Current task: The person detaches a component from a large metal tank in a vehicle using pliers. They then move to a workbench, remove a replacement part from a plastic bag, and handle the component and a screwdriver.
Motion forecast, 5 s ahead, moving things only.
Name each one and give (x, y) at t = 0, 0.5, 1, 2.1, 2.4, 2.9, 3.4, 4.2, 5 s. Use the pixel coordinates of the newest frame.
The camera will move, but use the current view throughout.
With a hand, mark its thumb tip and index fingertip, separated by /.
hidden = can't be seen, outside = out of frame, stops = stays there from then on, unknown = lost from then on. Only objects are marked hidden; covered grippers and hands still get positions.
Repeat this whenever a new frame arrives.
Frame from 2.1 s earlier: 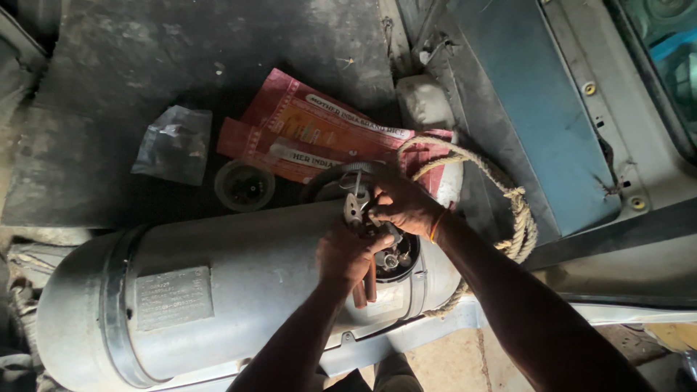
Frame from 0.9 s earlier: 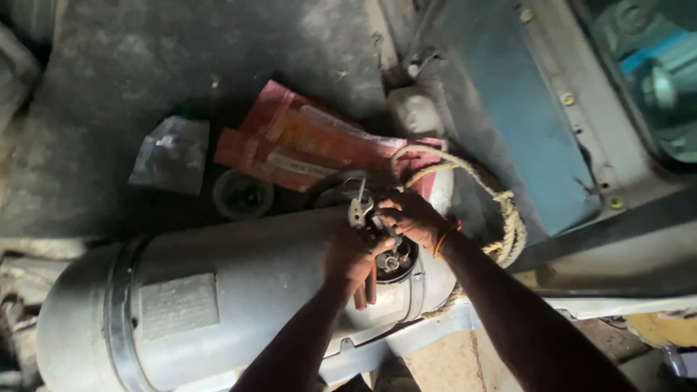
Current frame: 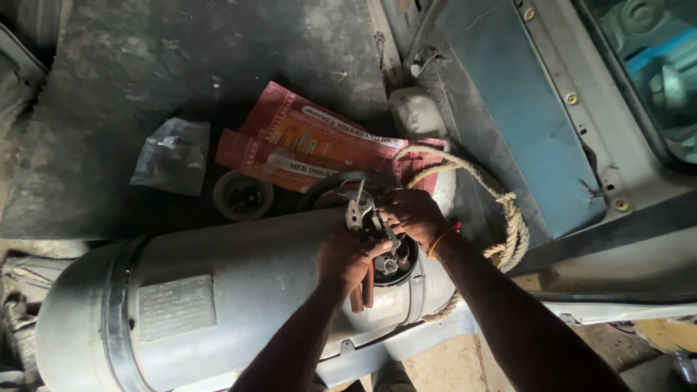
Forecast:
red-handled pliers: (358, 253) (360, 251) (359, 250) (185, 270) (189, 275) (187, 271) (338, 351) outside outside
yellow screwdriver: (357, 203) (361, 201) (359, 201) (185, 222) (192, 228) (174, 213) (365, 280) outside outside
small steel spanner: hidden (368, 212) (367, 209) (194, 233) (200, 240) (186, 227) hidden hidden outside
black solenoid coil: hidden hidden hidden hidden (243, 192) (267, 216) (408, 346) outside outside
left hand: (391, 244)/(362, 228) (392, 243)/(366, 227) (391, 244)/(373, 230) (201, 263)/(160, 252) (208, 267)/(163, 257) (190, 257)/(181, 254) (362, 333)/(353, 327) outside outside
right hand: (386, 208)/(384, 208) (383, 214)/(383, 213) (391, 213)/(388, 209) (268, 199)/(267, 193) (249, 193)/(250, 183) (281, 224)/(275, 208) (431, 370)/(401, 317) outside outside

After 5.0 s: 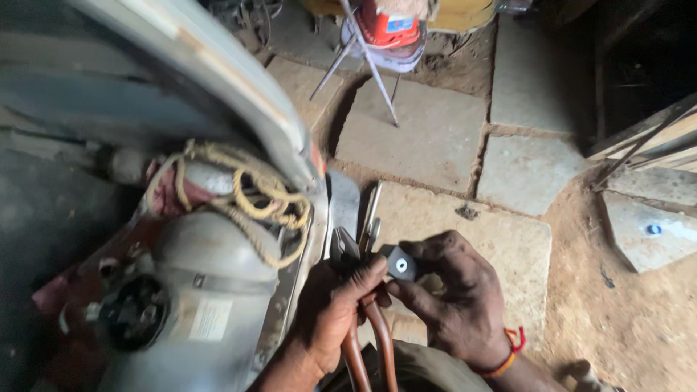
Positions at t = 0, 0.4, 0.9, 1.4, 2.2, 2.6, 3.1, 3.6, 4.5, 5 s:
red-handled pliers: (359, 305) (511, 185) (535, 81) outside outside outside outside outside outside outside
yellow screwdriver: (366, 231) (513, 127) (537, 28) outside outside outside outside outside outside outside
small steel spanner: (370, 240) (513, 137) (539, 35) outside outside hidden hidden hidden hidden hidden
black solenoid coil: (397, 264) (544, 160) (578, 49) outside outside outside outside outside outside outside
left hand: (379, 268)/(386, 278) (529, 158)/(528, 173) (551, 52)/(540, 77) outside outside outside outside outside outside outside
right hand: (395, 289)/(406, 255) (543, 184)/(552, 143) (585, 65)/(580, 38) outside outside outside outside outside outside outside

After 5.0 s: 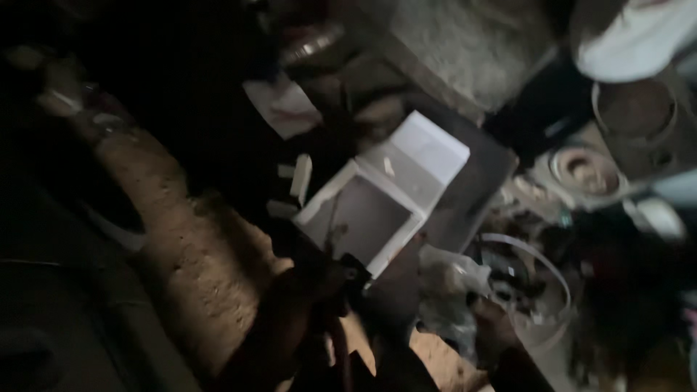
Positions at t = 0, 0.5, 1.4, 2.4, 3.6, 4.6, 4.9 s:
red-handled pliers: (321, 305) outside outside outside outside hidden outside
yellow screwdriver: (330, 240) (374, 344) outside outside hidden hidden hidden
black solenoid coil: (352, 273) outside outside outside hidden hidden hidden
clear plastic bag: (449, 292) outside outside outside outside hidden outside
brass valve with blue coil: hidden (433, 370) outside outside outside outside outside
left hand: (326, 279)/(339, 285) (361, 367)/(358, 385) outside outside outside unknown
right hand: (476, 297)/(459, 290) outside/(427, 374) outside outside outside unknown

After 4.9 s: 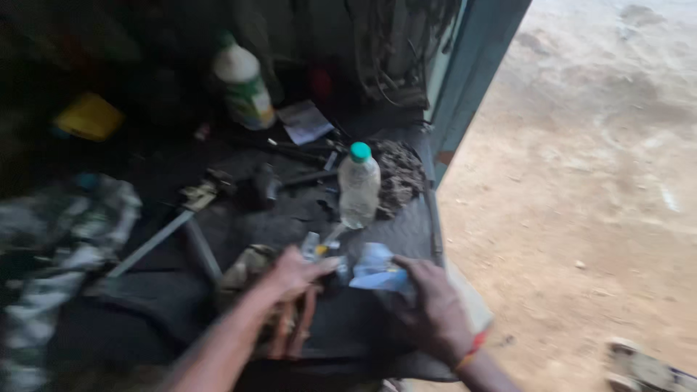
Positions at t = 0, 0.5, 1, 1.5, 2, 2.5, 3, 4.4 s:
red-handled pliers: (300, 292) (292, 259) (288, 259) (275, 247) (267, 256) stops
yellow screwdriver: (322, 247) (288, 222) (288, 222) (288, 222) (288, 222) (288, 222) (300, 214) (476, 290)
small steel spanner: (329, 250) (290, 224) stops
black solenoid coil: (340, 270) (308, 255) stops
clear plastic bag: (381, 278) (404, 293) (404, 293) (404, 293) (398, 301) (383, 268) (377, 270) (396, 284)
brass valve with blue coil: (383, 277) (411, 296) (411, 296) (411, 296) (400, 288) (374, 265) (359, 274) (366, 281)
clear water bottle with green cap: (358, 187) (359, 203) (369, 84) (357, 93) stops
left hand: (337, 262)/(325, 269) (307, 255)/(290, 236) (303, 265)/(288, 229) (297, 250)/(279, 223) (371, 285)/(377, 262) (376, 234)/(361, 222) (298, 217)/(295, 211) (409, 245)/(399, 242)
right hand: (394, 298)/(399, 253) (351, 214)/(373, 162) (353, 95)/(382, 69) (396, 148)/(405, 133) (415, 305)/(418, 278) (411, 273)/(415, 257) (407, 279)/(417, 257) (452, 275)/(434, 270)

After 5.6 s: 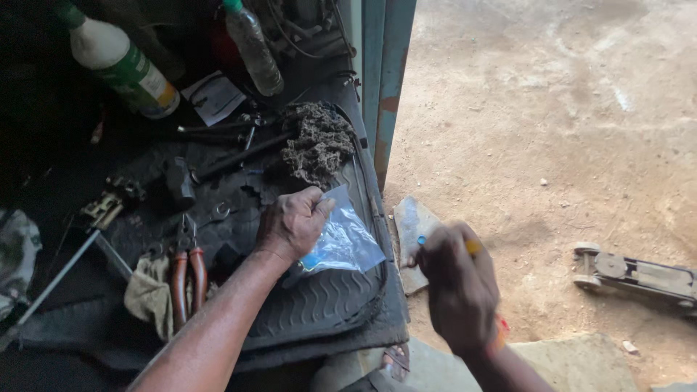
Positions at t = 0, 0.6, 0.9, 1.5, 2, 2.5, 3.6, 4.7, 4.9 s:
yellow screwdriver: (468, 246) (391, 258) (439, 328) (328, 258) (280, 271) (310, 288) (310, 323) (350, 270) (355, 275)
clear plastic bag: (335, 237) (340, 234) (335, 227) (321, 228) (315, 227) (307, 244) (295, 258) (311, 262) (312, 263)
brass valve with blue coil: (310, 259) (320, 253) (318, 247) (311, 256) (310, 261) (308, 266) (306, 269) (320, 270) (316, 271)
left hand: (336, 199)/(322, 206) (340, 198)/(328, 204) (323, 190)/(314, 199) (314, 212)/(301, 214) (324, 208)/(317, 216) (310, 220)/(302, 224) (287, 237)/(269, 210) (301, 286)/(310, 256) (309, 295)/(312, 254)
right hand: (440, 245)/(425, 256) (366, 254)/(365, 237) (398, 304)/(394, 306) (316, 256)/(327, 242) (288, 268)/(294, 265) (316, 291)/(317, 270) (308, 325)/(303, 292) (332, 282)/(338, 282) (334, 280)/(344, 287)

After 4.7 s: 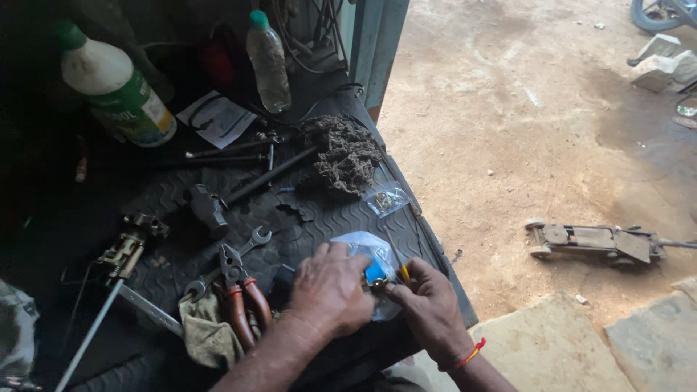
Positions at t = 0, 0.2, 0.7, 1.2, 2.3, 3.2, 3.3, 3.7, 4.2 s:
yellow screwdriver: (404, 270) (412, 273) (384, 244) (371, 215) (293, 235) stops
clear plastic bag: (368, 270) (372, 270) (341, 259) (330, 233) (241, 206) stops
brass valve with blue coil: (374, 277) (373, 279) (325, 231) (301, 278) (358, 268) (350, 270) (351, 269) (351, 268) (360, 266)
dark cable with metal terminals: hidden hidden hidden outside outside outside outside (10, 216) (300, 270)
left hand: (368, 294)/(364, 264) (382, 300)/(369, 261) (290, 238)/(300, 229) (273, 295)/(252, 274) (349, 288)/(347, 255) (36, 251)/(17, 235) (13, 270)/outside outside/(6, 236) (313, 298)/(331, 272)
right hand: (389, 285)/(394, 284) (392, 283)/(403, 287) (366, 257)/(370, 247) (357, 227)/(359, 222) (368, 293)/(369, 251) (373, 292)/(373, 243) (373, 292)/(374, 243) (375, 292)/(374, 243) (391, 290)/(393, 232)

